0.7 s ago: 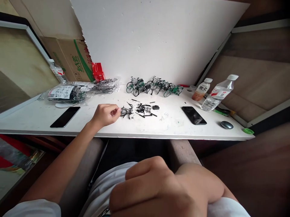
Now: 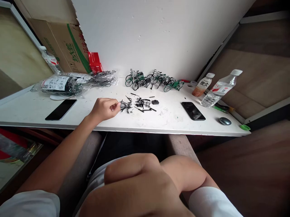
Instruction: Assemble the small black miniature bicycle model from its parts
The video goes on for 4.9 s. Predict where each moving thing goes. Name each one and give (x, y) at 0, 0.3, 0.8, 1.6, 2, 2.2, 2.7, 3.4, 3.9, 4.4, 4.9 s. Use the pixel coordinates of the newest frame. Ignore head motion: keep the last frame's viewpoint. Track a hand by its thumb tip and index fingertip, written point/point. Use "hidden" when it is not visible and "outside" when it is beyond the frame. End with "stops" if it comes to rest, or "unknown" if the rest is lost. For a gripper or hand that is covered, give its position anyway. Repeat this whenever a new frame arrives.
black miniature bicycle frame: (123, 105) (123, 105) (123, 105) (120, 98) (118, 95) (123, 97) (120, 100) (114, 97) stops
left hand: (119, 105)/(115, 110) (120, 105)/(120, 107) (127, 109)/(126, 109) (123, 103)/(123, 102) (122, 100)/(107, 87) (119, 97)/(117, 92) (127, 105)/(128, 100) (119, 99)/(117, 98) (119, 99)/(116, 99) (122, 100)/(118, 100) (123, 102)/(117, 100)

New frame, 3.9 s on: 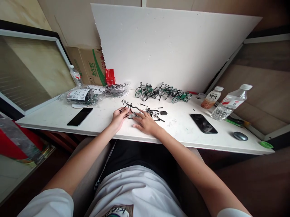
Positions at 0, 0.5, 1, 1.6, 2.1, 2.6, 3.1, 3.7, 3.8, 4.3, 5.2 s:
miniature spoked bicycle wheel: (131, 116) (134, 117) (136, 117) (136, 115) (141, 108) (141, 108) (138, 110) (138, 111) (137, 111) (137, 111) (134, 107)
left hand: (130, 109)/(127, 109) (133, 110)/(129, 110) (134, 112)/(127, 110) (131, 109)/(128, 107) (130, 108)/(127, 108) (132, 109)/(128, 109) (134, 111)/(130, 110) (135, 114)/(132, 112) (135, 114)/(132, 112) (135, 113)/(132, 112) (133, 110)/(129, 110)
right hand: (133, 126)/(132, 118) (136, 120)/(137, 120) (137, 120)/(137, 111) (138, 116)/(138, 111) (143, 109)/(142, 106) (143, 108)/(142, 106) (139, 112)/(138, 108) (139, 114)/(140, 104) (139, 113)/(140, 104) (139, 111)/(140, 104) (143, 118)/(138, 111)

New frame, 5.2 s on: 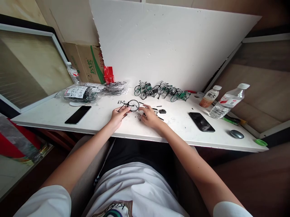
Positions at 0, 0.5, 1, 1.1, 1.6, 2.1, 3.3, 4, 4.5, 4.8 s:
right hand: (143, 116)/(137, 109) (145, 117)/(138, 107) (144, 116)/(139, 111) (143, 116)/(139, 113) (142, 115)/(140, 115) (140, 115)/(140, 116) (142, 115)/(142, 116) (144, 111)/(142, 107) (143, 106)/(144, 108) (139, 110)/(140, 110)

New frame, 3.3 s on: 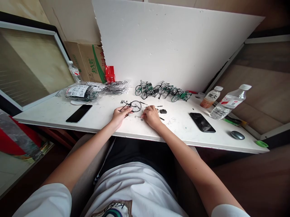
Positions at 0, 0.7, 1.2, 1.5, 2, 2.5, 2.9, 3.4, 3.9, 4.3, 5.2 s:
right hand: (142, 115)/(143, 115) (145, 110)/(143, 107) (144, 106)/(145, 107) (140, 110)/(141, 109) (138, 111)/(138, 112) stops

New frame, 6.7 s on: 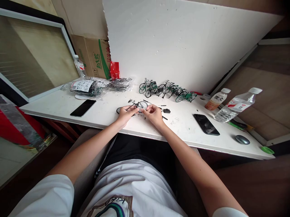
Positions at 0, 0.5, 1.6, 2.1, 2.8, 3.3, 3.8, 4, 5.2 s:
black miniature bicycle frame: (131, 107) (132, 106) (130, 106) (130, 106) (130, 105) (130, 105) (119, 96) (119, 96) (132, 107)
miniature spoked bicycle wheel: (142, 107) (143, 106) (142, 105) (141, 104) (141, 104) (140, 103) (129, 93) (129, 93) (143, 106)
left hand: (141, 109)/(137, 108) (141, 110)/(138, 107) (141, 110)/(137, 106) (140, 110)/(137, 106) (140, 109)/(136, 106) (140, 109)/(136, 106) (130, 99)/(126, 97) (129, 98)/(124, 96) (142, 111)/(138, 107)

